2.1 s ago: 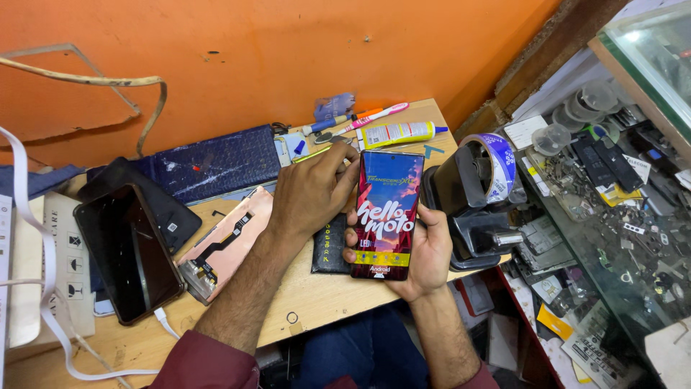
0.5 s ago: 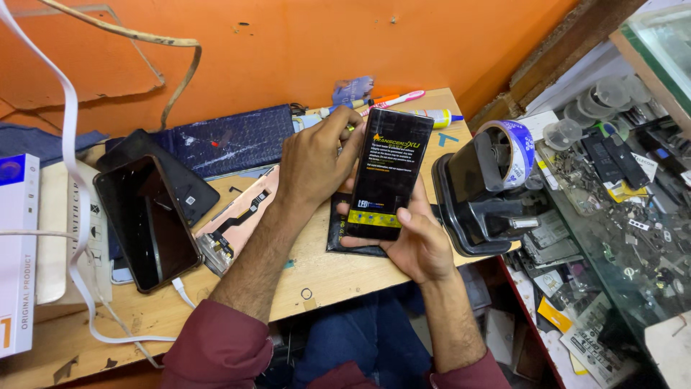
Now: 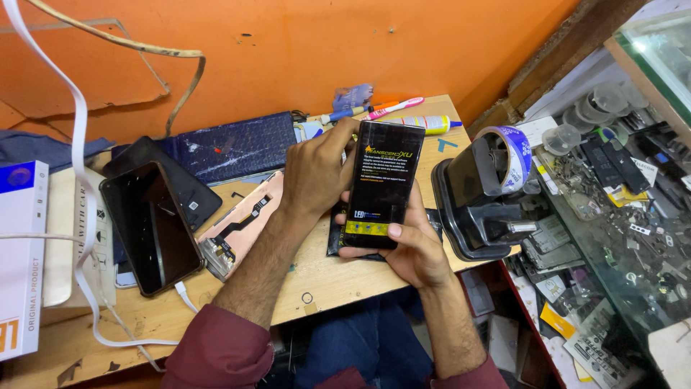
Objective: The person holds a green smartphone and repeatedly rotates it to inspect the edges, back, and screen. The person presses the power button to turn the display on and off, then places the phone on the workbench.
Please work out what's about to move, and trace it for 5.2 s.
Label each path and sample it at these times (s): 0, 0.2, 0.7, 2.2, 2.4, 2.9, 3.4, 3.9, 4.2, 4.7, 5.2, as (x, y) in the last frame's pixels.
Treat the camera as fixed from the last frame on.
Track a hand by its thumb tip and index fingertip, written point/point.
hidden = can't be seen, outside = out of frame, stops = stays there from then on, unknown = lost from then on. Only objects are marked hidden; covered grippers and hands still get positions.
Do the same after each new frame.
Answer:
green smartphone: (382, 185) (381, 186) (382, 186) (385, 190) (388, 195) (400, 218) (409, 224) (409, 216) (398, 213) (401, 219) (387, 226)
left hand: (365, 139)/(360, 130) (363, 140)/(361, 121) (364, 141)/(360, 125) (365, 140)/(364, 119) (359, 128)/(359, 122) (373, 159)/(373, 148) (392, 212)/(395, 197) (395, 184)/(387, 185) (381, 167)/(377, 170) (375, 156)/(376, 161) (389, 179)/(395, 163)
right hand: (392, 226)/(385, 164) (394, 225)/(384, 164) (391, 226)/(383, 167) (391, 232)/(384, 169) (393, 233)/(380, 176) (418, 230)/(382, 189) (424, 256)/(392, 213) (422, 250)/(393, 210) (438, 248)/(368, 216) (441, 239)/(394, 222) (420, 268)/(367, 236)

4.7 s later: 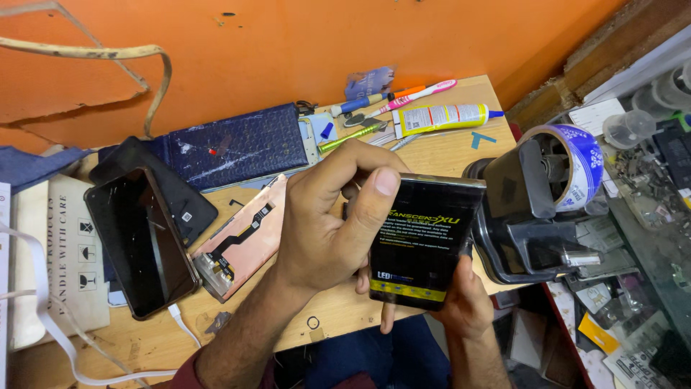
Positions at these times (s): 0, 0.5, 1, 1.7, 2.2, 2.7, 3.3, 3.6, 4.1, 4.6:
green smartphone: (423, 241) (406, 257) (406, 260) (407, 258) (403, 254) (400, 253) (400, 249) (400, 247) (429, 224) (421, 220)
left hand: (391, 178)/(394, 179) (409, 213)/(418, 190) (399, 216)/(419, 215) (404, 213)/(418, 224) (395, 210)/(413, 219) (390, 205)/(407, 218) (389, 199)/(403, 216) (384, 199)/(403, 210) (384, 154)/(400, 118) (419, 189)/(405, 124)
right hand: (471, 258)/(415, 232) (445, 306)/(383, 249) (442, 327)/(389, 239) (427, 333)/(388, 232) (422, 326)/(390, 228) (418, 326)/(396, 222) (415, 321)/(387, 219) (415, 321)/(388, 216) (488, 273)/(401, 201) (469, 276)/(421, 175)

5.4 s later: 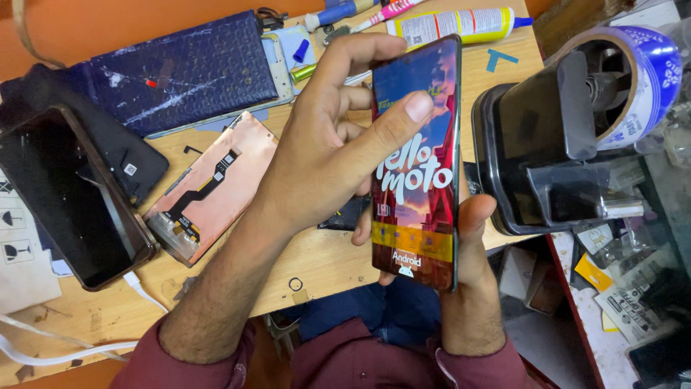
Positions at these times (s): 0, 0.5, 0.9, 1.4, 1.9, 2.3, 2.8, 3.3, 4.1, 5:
green smartphone: (416, 164) (437, 167) (463, 169) (464, 167) (462, 168) (463, 168) (463, 167) (460, 170) (456, 167) (455, 161)
left hand: (418, 110)/(397, 49) (401, 84)/(400, 54) (400, 85)/(404, 56) (401, 88)/(402, 63) (410, 103)/(394, 66) (410, 104)/(392, 72) (410, 102)/(390, 75) (402, 99)/(398, 74) (398, 103)/(390, 63) (448, 191)/(443, 158)
right hand: (501, 203)/(381, 157) (541, 158)/(411, 134) (532, 154)/(430, 142) (532, 154)/(431, 148) (528, 153)/(425, 144) (521, 156)/(429, 142) (522, 155)/(427, 143) (534, 157)/(423, 149) (548, 156)/(410, 144) (543, 156)/(420, 145)

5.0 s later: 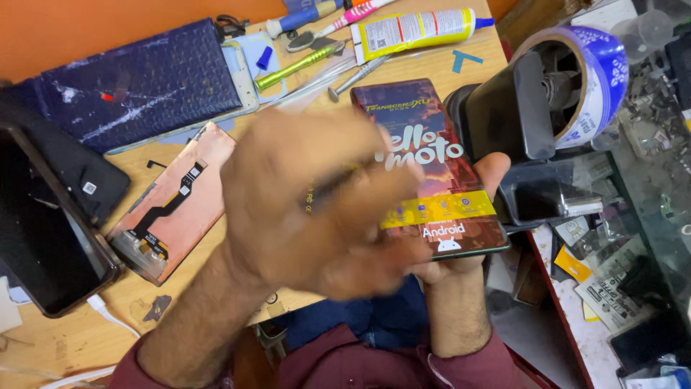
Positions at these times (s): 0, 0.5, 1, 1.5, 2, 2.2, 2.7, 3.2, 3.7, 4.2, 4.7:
green smartphone: (425, 164) (421, 157) (422, 154) (421, 157) (420, 158) (420, 158) (377, 170) (423, 189) (384, 204) (372, 252) (412, 186)
left hand: (407, 200)/(399, 166) (425, 238)/(443, 244) (411, 233)/(442, 231) (431, 245)/(443, 236) (421, 238)/(445, 237) (427, 258)/(446, 243) (427, 245)/(469, 176) (411, 190)/(382, 153) (382, 160)/(414, 104) (369, 198)/(446, 151) (420, 179)/(413, 149)
right hand: (510, 156)/(390, 149) (501, 152)/(382, 144) (499, 151)/(385, 136) (501, 152)/(385, 141) (502, 153)/(382, 140) (497, 148)/(381, 143) (442, 151)/(378, 128) (421, 205)/(424, 172) (425, 222)/(442, 182) (422, 244)/(440, 209) (576, 161)/(572, 133)

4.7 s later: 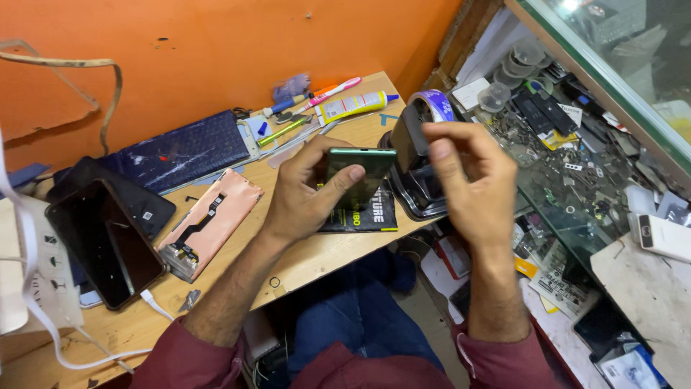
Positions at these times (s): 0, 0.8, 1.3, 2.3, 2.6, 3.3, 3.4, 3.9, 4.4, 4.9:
green smartphone: (357, 178) (352, 174) (351, 174) (355, 171) (358, 173) (353, 183) (359, 185) (362, 198) (376, 206) (365, 193)
clear tape strip: hidden (436, 165) (442, 173) (375, 154) (382, 154) (385, 174) (389, 177) (394, 191) hidden hidden
left hand: (360, 172)/(354, 158) (354, 171)/(349, 158) (353, 168)/(346, 157) (357, 167)/(349, 153) (358, 172)/(353, 155) (377, 189)/(365, 172) (379, 193)/(368, 177) (384, 207)/(375, 190) (392, 220)/(366, 199) (380, 203)/(357, 184)
right hand: (431, 147)/(430, 137) (477, 169)/(470, 178) (463, 186)/(462, 188) (382, 161)/(391, 155) (380, 161)/(392, 158) (388, 162)/(396, 158) (393, 162)/(399, 159) (395, 172)/(407, 178) (394, 187)/(376, 173) (404, 181)/(391, 175)

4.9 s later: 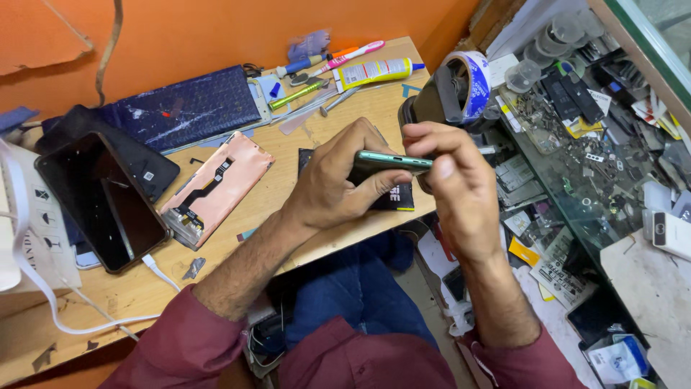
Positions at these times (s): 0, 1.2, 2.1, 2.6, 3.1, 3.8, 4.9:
green smartphone: (389, 168) (381, 146) (387, 140) (387, 136) (390, 141) (393, 151) (404, 165)
clear tape strip: hidden (487, 137) (393, 149) (388, 116) (383, 118) (391, 123) hidden
left hand: (405, 179)/(381, 157) (379, 144)/(366, 128) (366, 126)/(370, 114) (362, 130)/(370, 114) (372, 131)/(373, 122) (392, 151)/(386, 135) (402, 175)/(392, 149)
right hand: (436, 156)/(420, 149) (511, 158)/(497, 160) (399, 154)/(409, 154) (383, 124)/(391, 127) (382, 127)/(419, 108) (394, 104)/(401, 105) (416, 133)/(399, 135)

